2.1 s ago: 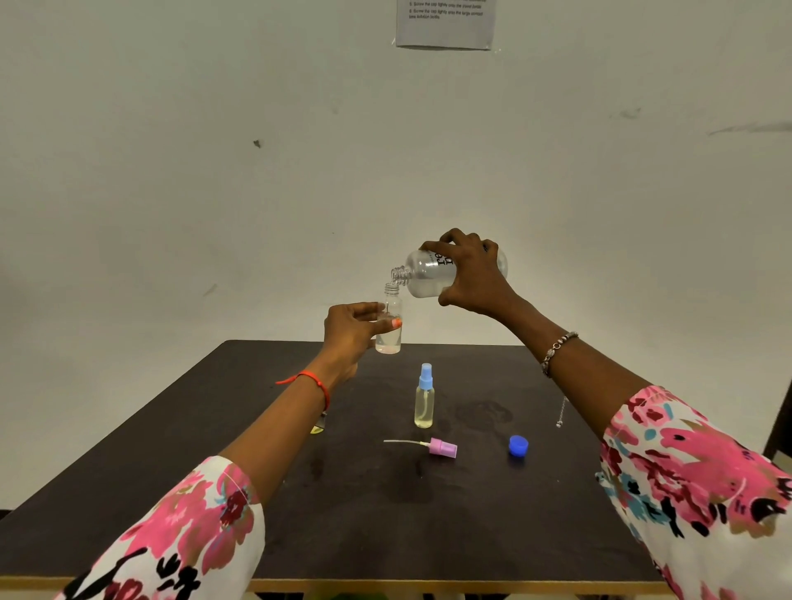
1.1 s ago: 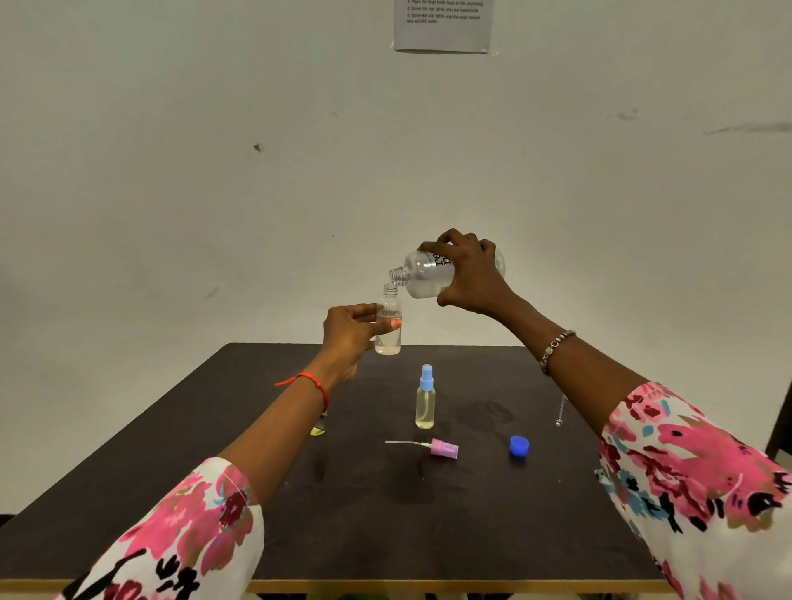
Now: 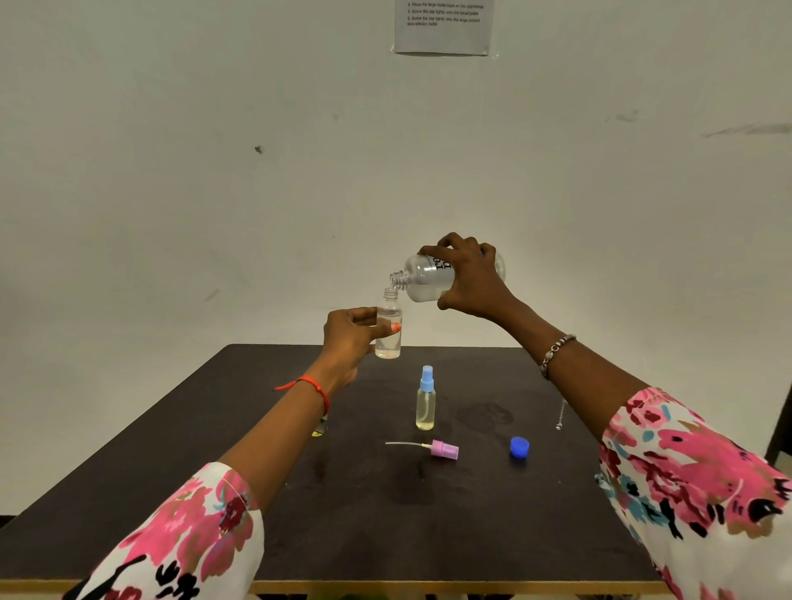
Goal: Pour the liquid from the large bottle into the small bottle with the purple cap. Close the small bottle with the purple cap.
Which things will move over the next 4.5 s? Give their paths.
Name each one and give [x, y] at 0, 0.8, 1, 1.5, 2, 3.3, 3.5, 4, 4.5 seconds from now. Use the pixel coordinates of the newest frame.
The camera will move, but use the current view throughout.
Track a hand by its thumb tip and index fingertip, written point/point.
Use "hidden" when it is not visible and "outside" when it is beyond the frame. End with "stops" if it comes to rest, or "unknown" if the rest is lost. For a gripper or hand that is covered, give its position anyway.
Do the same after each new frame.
large clear bottle: [444, 275] [444, 275] [444, 276] [442, 276] [444, 281] [483, 383] stops
small clear bottle: [389, 325] [389, 326] [388, 327] [387, 327] [389, 329] [385, 352] [385, 352] [383, 353] [388, 347]
purple spray cap: [443, 450] [443, 450] [443, 450] [443, 450] [443, 450] [443, 450] [443, 450] [441, 387] [439, 264]
left hand: [395, 327]/[384, 310] [395, 327]/[384, 311] [394, 328]/[383, 311] [393, 327]/[381, 311] [395, 331]/[383, 315] [394, 354]/[380, 340] [393, 354]/[380, 339] [391, 355]/[378, 340] [395, 348]/[380, 332]
right hand: [437, 304]/[422, 253] [437, 304]/[422, 254] [438, 304]/[423, 253] [437, 303]/[421, 254] [437, 308]/[423, 258] [468, 369]/[508, 345] [443, 394]/[453, 379] [438, 392]/[434, 385] [441, 270]/[426, 259]

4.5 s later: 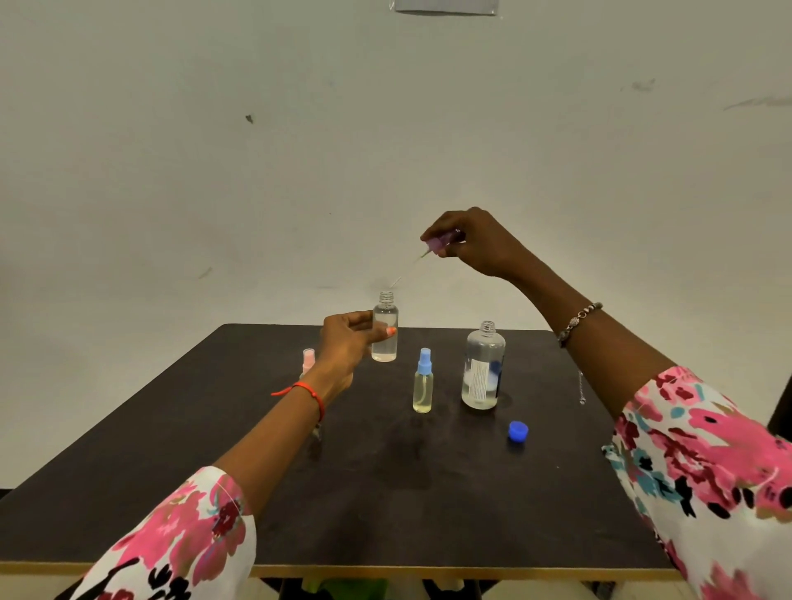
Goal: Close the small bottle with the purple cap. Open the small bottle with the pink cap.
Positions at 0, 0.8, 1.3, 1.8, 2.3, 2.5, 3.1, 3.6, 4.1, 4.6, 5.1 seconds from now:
small clear bottle: [385, 329] [394, 328] [392, 328] [387, 331] [381, 330] [377, 331] [365, 354] [362, 368] stops
purple spray cap: [439, 242] [399, 285] [393, 286] [388, 289] [381, 289] [377, 290] [366, 325] [365, 340] stops
small yellowish bottle: [316, 406] [316, 406] [316, 406] [316, 406] [316, 406] [316, 406] [316, 406] [316, 406] [315, 391] [334, 361] [363, 353]
pink spray cap: [308, 360] [308, 360] [308, 360] [308, 360] [308, 360] [308, 360] [308, 360] [308, 360] [306, 360] [323, 322] [356, 307]
left hand: [392, 330]/[377, 314] [400, 325]/[387, 309] [397, 326]/[388, 311] [393, 329]/[383, 314] [386, 328]/[377, 313] [381, 327]/[373, 311] [374, 409]/[356, 379] [370, 455]/[367, 416] [339, 418]/[329, 414] [344, 358]/[328, 345] [367, 352]/[369, 337]
right hand: [441, 248]/[425, 237] [398, 289]/[388, 288] [393, 290]/[381, 254] [380, 300]/[382, 278] [369, 297]/[385, 303] [365, 301]/[376, 303] [356, 345]/[366, 339] [352, 358]/[367, 347] [293, 379]/[310, 372] [314, 340]/[335, 336] [357, 327]/[351, 319]

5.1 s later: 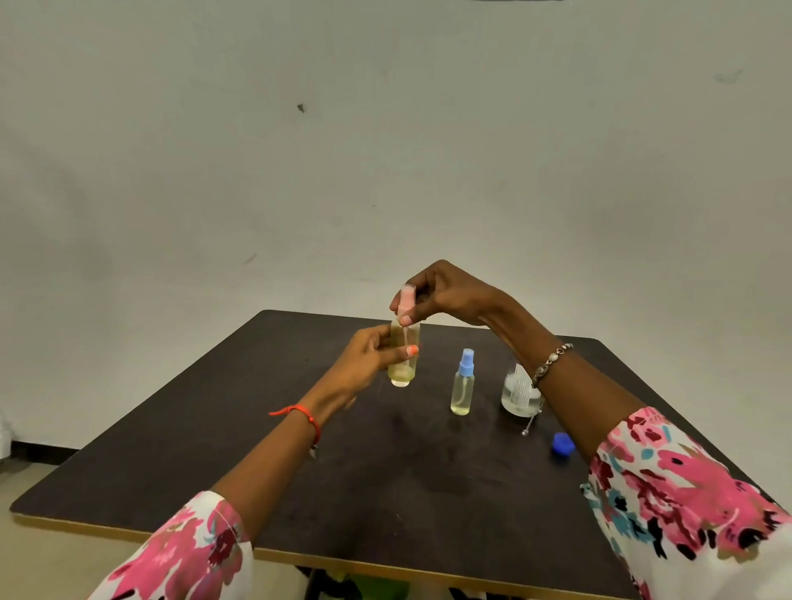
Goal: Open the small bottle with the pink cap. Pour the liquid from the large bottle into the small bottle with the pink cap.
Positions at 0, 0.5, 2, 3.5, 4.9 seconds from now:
large clear bottle: [525, 381] [525, 381] [525, 381] [528, 373] [506, 265]
small yellowish bottle: [403, 349] [408, 350] [381, 356] [395, 352] [433, 316]
pink spray cap: [407, 303] [424, 300] [436, 420] [440, 430] [440, 430]
left hand: [414, 350]/[415, 334] [424, 347]/[419, 331] [395, 358]/[380, 344] [411, 354]/[397, 338] [442, 317]/[425, 299]
right hand: [405, 323]/[398, 314] [409, 317]/[417, 313] [430, 425]/[431, 405] [498, 362]/[539, 353] [488, 294]/[483, 239]

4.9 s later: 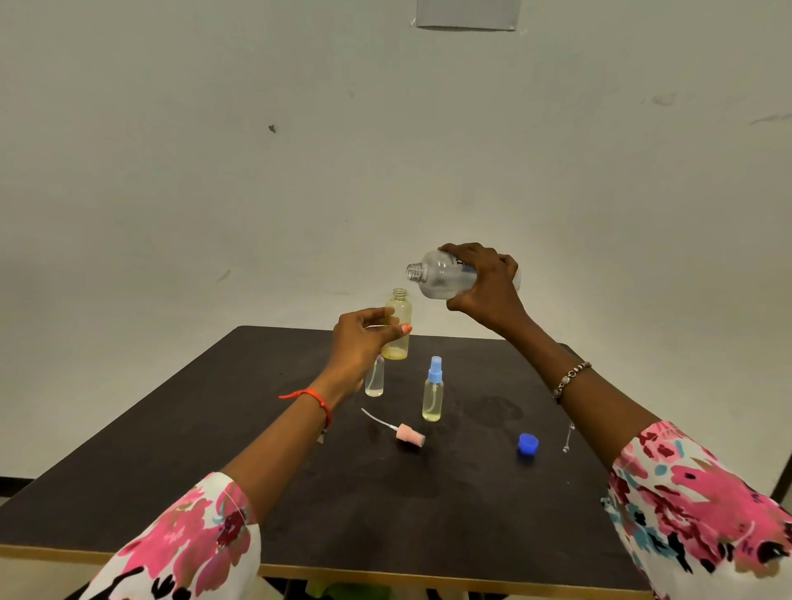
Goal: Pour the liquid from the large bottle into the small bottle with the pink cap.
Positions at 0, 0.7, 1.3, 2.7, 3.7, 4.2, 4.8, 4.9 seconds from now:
large clear bottle: [460, 275] [452, 276] [451, 277] [445, 278] stops
small yellowish bottle: [397, 325] [394, 323] [392, 326] [387, 329] stops
right hand: [447, 303]/[442, 251] [440, 301]/[431, 251] [440, 299]/[428, 254] [435, 301]/[422, 258] stops

